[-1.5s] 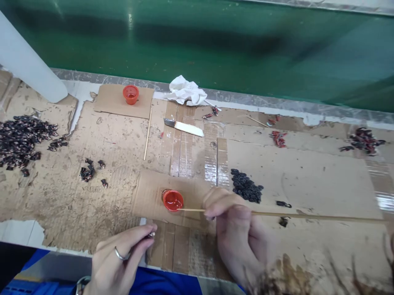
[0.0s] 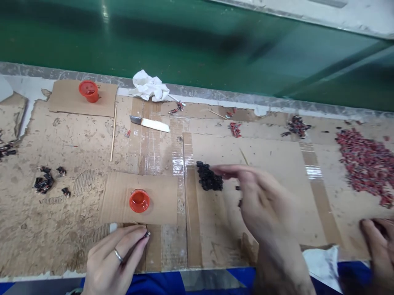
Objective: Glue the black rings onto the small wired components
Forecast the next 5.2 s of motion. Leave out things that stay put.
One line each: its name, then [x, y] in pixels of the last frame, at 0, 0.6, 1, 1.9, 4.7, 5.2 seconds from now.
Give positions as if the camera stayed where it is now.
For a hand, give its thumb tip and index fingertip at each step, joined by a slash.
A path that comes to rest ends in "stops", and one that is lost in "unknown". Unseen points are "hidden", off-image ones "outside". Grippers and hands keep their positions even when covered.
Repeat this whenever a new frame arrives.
long wooden skewer: [252, 176] [214, 178] [218, 224] [217, 227] [243, 219] [201, 216]
small black wired component: [147, 234] [147, 235] [147, 238] [156, 248] [221, 205] [208, 207]
small black wired component: [66, 193] [66, 193] [66, 193] [66, 193] [66, 191] [70, 211]
left hand: [128, 243]/[148, 231] [143, 239]/[148, 232] [135, 245]/[146, 235] [148, 254]/[156, 249] [59, 197]/[66, 185] [65, 215]/[69, 209]
right hand: [233, 172]/[217, 171] [199, 165]/[195, 168] [197, 206]/[192, 212] [200, 215]/[202, 227] [263, 237]/[214, 225] [146, 198]/[154, 213]

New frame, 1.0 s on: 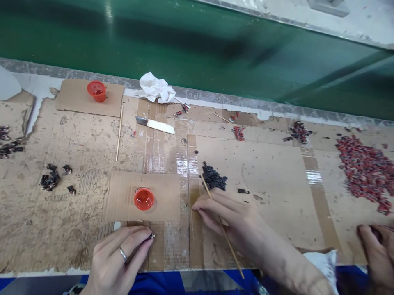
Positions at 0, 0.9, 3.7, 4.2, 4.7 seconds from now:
long wooden skewer: [222, 225] [221, 229] [248, 220] [209, 216] [208, 203]
small black wired component: [151, 237] [161, 248] [226, 207] [216, 208] [216, 208]
small black wired component: [71, 190] [71, 190] [71, 189] [75, 209] [75, 209]
left hand: [140, 243]/[150, 235] [153, 253]/[161, 249] [64, 195]/[71, 183] [69, 212]/[73, 206] [71, 213]/[72, 212]
right hand: [201, 207]/[195, 213] [204, 216]/[206, 228] [269, 239]/[219, 227] [154, 198]/[161, 213] [161, 195]/[163, 214]

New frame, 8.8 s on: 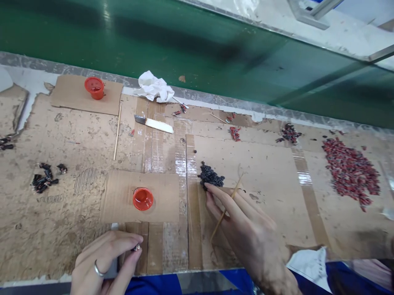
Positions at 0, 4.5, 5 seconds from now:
long wooden skewer: [227, 207] [221, 227] [208, 223]
small black wired component: hidden [67, 205] [84, 214]
right hand: [210, 193]/[206, 187] [201, 219]/[197, 228] [150, 199]/[158, 216]

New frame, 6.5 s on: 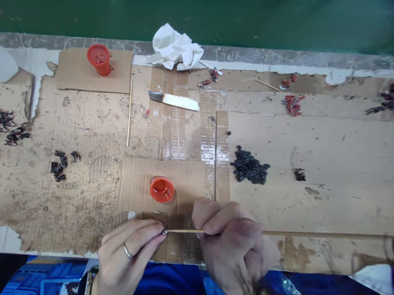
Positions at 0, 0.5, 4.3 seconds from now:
long wooden skewer: [280, 234] [269, 235] [302, 256]
small black wired component: [164, 233] [164, 233] [185, 246]
left hand: [162, 235]/[166, 229] [159, 234]/[162, 229] [179, 247]/[185, 244]
right hand: [237, 211]/[207, 237] [235, 217]/[205, 238] [236, 217]/[240, 223]

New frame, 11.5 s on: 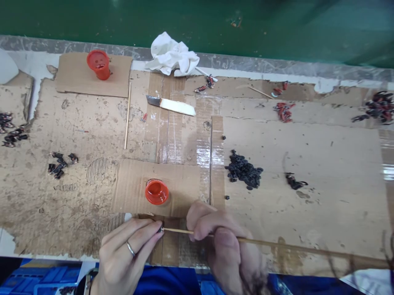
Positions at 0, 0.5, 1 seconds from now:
long wooden skewer: [276, 245] [307, 242] [274, 235]
small black wired component: [161, 229] [165, 238] hidden
left hand: [155, 232]/[170, 221] [151, 244]/[163, 233] unknown
right hand: [210, 225]/[188, 239] [270, 217]/[252, 212] [242, 212]/[236, 212]

